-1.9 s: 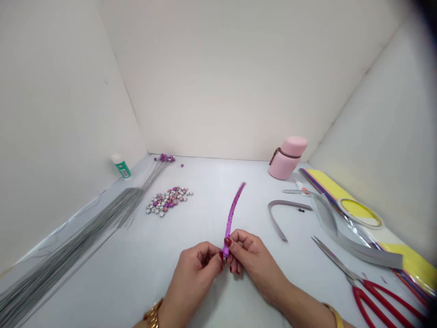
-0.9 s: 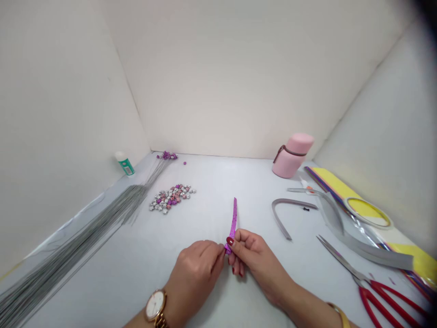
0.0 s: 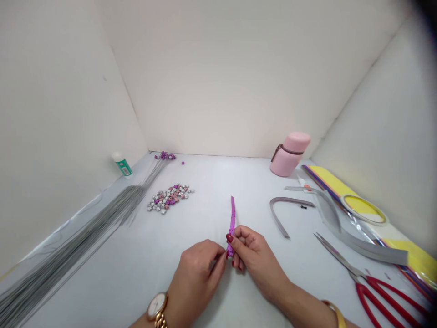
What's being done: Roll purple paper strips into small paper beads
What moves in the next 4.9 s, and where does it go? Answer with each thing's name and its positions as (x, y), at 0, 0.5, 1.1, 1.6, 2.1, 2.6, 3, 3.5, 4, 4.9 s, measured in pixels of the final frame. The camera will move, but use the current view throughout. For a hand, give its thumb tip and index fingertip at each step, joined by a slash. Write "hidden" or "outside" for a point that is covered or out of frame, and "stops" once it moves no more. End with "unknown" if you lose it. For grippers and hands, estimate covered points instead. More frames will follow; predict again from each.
shiny purple paper strip: (232, 227) (231, 227) (231, 226) (232, 223) (231, 223) (229, 227) (223, 226) (225, 225) stops
left hand: (223, 255)/(228, 264) (222, 252)/(228, 263) (220, 248)/(225, 258) (220, 243)/(223, 249) (222, 247)/(228, 257) (220, 249)/(227, 257) (215, 246)/(222, 254) (217, 244)/(223, 256) (217, 247)/(226, 254) (221, 247)/(225, 255)
right hand: (228, 232)/(232, 246) (227, 234)/(231, 248) (226, 236)/(228, 254) (226, 237)/(228, 252) (227, 236)/(228, 250) (225, 238)/(228, 252) (225, 238)/(226, 252) (224, 239)/(225, 253) (226, 236)/(226, 248) (231, 243)/(219, 240)

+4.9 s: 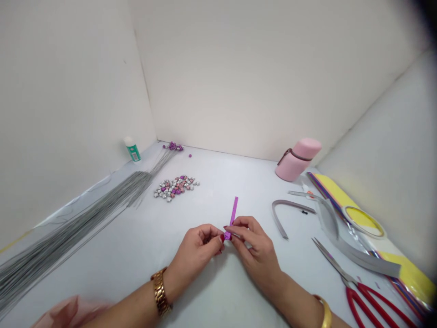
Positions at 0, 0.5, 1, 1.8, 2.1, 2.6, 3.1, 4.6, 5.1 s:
shiny purple paper strip: (232, 220) (229, 224) (227, 223) (223, 243) (222, 241) (224, 243) stops
left hand: (225, 237)/(228, 244) (222, 234)/(224, 240) (224, 235)/(229, 230) (223, 232)/(225, 227) (222, 232)/(224, 230) (222, 234)/(226, 231) (220, 238)/(231, 236) (221, 238)/(230, 235) (223, 234)/(230, 231)
right hand: (235, 234)/(224, 230) (227, 239)/(219, 233) (227, 237)/(219, 240) (224, 240)/(224, 250) (221, 243)/(223, 252) (224, 240)/(225, 253) (228, 234)/(219, 237) (227, 233)/(221, 245) (226, 233)/(220, 241)

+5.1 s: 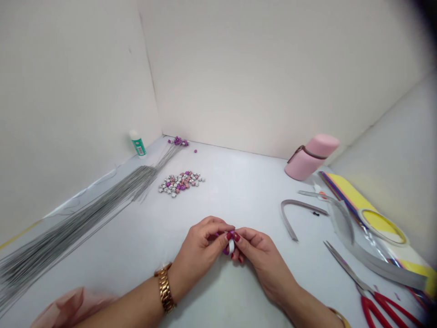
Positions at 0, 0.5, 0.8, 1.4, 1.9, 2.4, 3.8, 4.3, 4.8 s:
right hand: (233, 233)/(226, 241) (229, 237)/(228, 246) (229, 238)/(228, 249) (232, 234)/(226, 237) (228, 238)/(226, 247) (231, 236)/(227, 249) (230, 239)/(228, 252) (232, 235)/(227, 241) (229, 238)/(228, 249)

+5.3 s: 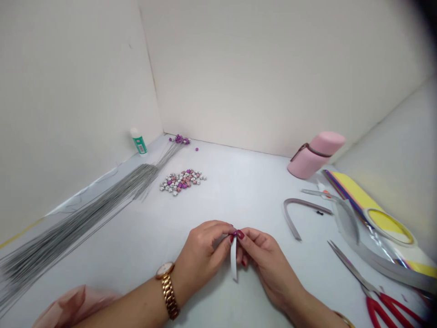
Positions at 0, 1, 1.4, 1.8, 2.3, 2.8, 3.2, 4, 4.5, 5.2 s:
shiny purple paper strip: (234, 252) (236, 249) (237, 247) (234, 244) (234, 242) (234, 243) (233, 242) (232, 235) (231, 236) (236, 236)
left hand: (231, 239)/(242, 235) (230, 229)/(232, 230) (233, 235)/(239, 236) (233, 232)/(237, 235) (233, 231)/(237, 234) (231, 236)/(242, 236) (230, 236)/(239, 236) (228, 232)/(232, 229) (225, 231)/(233, 231) (231, 233)/(236, 236)
right hand: (237, 232)/(231, 242) (235, 235)/(231, 249) (240, 229)/(230, 241) (236, 233)/(228, 239) (233, 236)/(231, 246) (238, 232)/(232, 239) (236, 235)/(232, 242) (231, 239)/(231, 242) (233, 238)/(229, 242) (239, 232)/(232, 248)

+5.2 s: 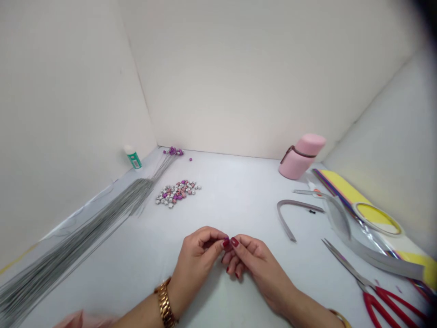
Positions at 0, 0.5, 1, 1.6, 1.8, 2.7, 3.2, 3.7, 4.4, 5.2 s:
left hand: (225, 241)/(230, 243) (232, 246)/(232, 242) (232, 248)/(232, 239) (231, 245)/(233, 240) (229, 241)/(231, 239) (228, 237)/(232, 235) (228, 238)/(230, 235) stops
right hand: (231, 239)/(227, 256) (235, 241)/(232, 252) (235, 244)/(229, 251) (231, 242)/(230, 251) (234, 246)/(230, 246) (232, 240)/(232, 249) (232, 240)/(232, 250) (232, 244)/(229, 252) (231, 242)/(231, 248) (234, 238)/(230, 245)

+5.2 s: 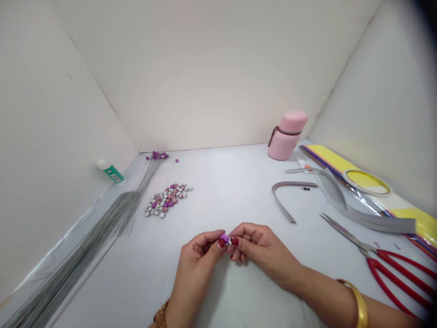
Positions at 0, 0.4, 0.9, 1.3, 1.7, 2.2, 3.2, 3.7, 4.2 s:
left hand: (227, 240)/(227, 234) (231, 244)/(232, 237) (232, 244)/(236, 238) (232, 244)/(236, 237) (231, 243)/(232, 238) (229, 246)/(234, 246) (229, 246)/(234, 245) (228, 242)/(231, 245) (229, 243)/(233, 238)

